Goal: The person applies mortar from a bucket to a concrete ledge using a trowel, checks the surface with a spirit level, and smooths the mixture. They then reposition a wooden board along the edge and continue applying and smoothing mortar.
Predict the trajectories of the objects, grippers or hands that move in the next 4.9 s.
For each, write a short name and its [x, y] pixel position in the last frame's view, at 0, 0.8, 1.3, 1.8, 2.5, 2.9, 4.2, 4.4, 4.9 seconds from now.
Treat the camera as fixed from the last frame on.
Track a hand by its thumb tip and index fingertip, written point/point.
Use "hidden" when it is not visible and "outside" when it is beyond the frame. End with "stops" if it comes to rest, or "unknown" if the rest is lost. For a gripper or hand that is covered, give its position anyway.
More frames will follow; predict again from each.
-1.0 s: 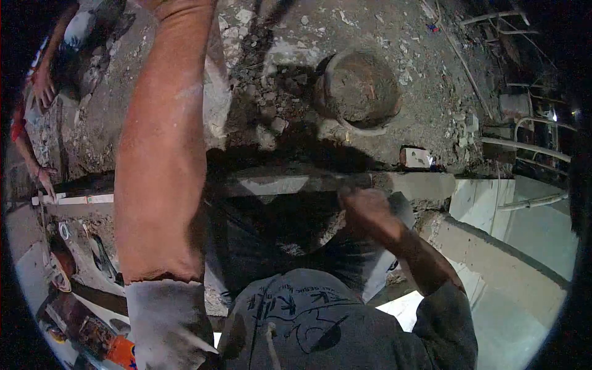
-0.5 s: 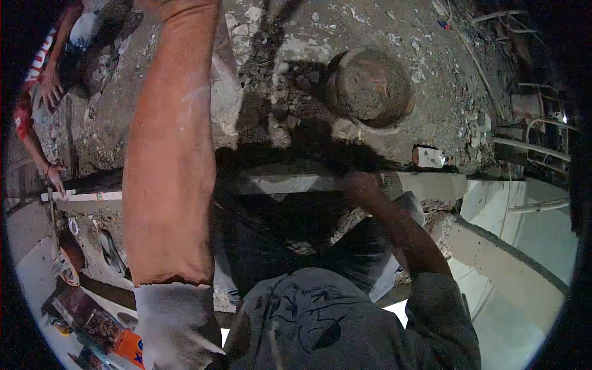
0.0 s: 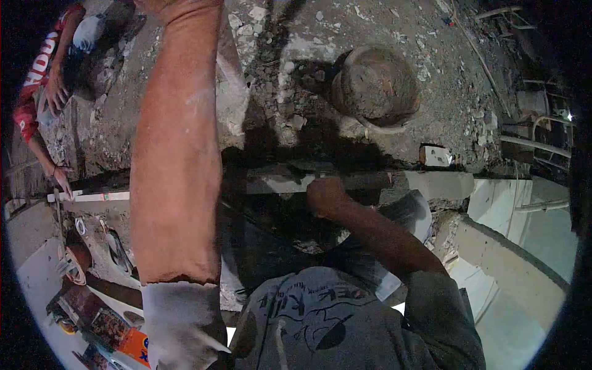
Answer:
metal trowel: [301, 172] [324, 166] [287, 165] [287, 165] [284, 157] [290, 149] [400, 176] [412, 178] [377, 177]
right hand: [322, 208]/[323, 201] [346, 184]/[345, 169] [317, 193]/[312, 179] [323, 196]/[313, 173] [316, 179]/[312, 170] [325, 166]/[320, 158] [401, 205]/[395, 192] [416, 207]/[414, 194] [380, 197]/[382, 189]

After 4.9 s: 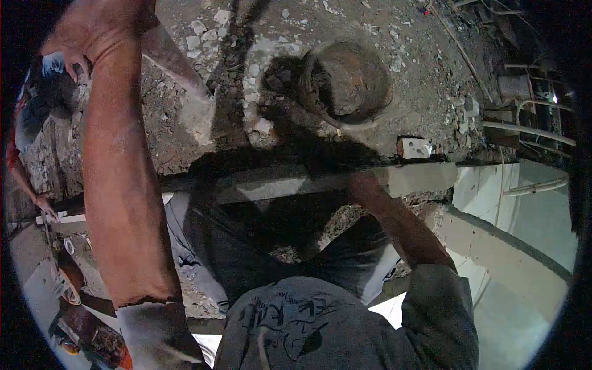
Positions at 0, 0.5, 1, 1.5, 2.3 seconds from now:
metal trowel: [350, 177] [348, 185] [322, 183] [279, 190] [251, 186]
right hand: [354, 198]/[356, 188] [347, 218]/[346, 208] [333, 198]/[337, 192] [282, 231]/[287, 222] [276, 211]/[281, 208]

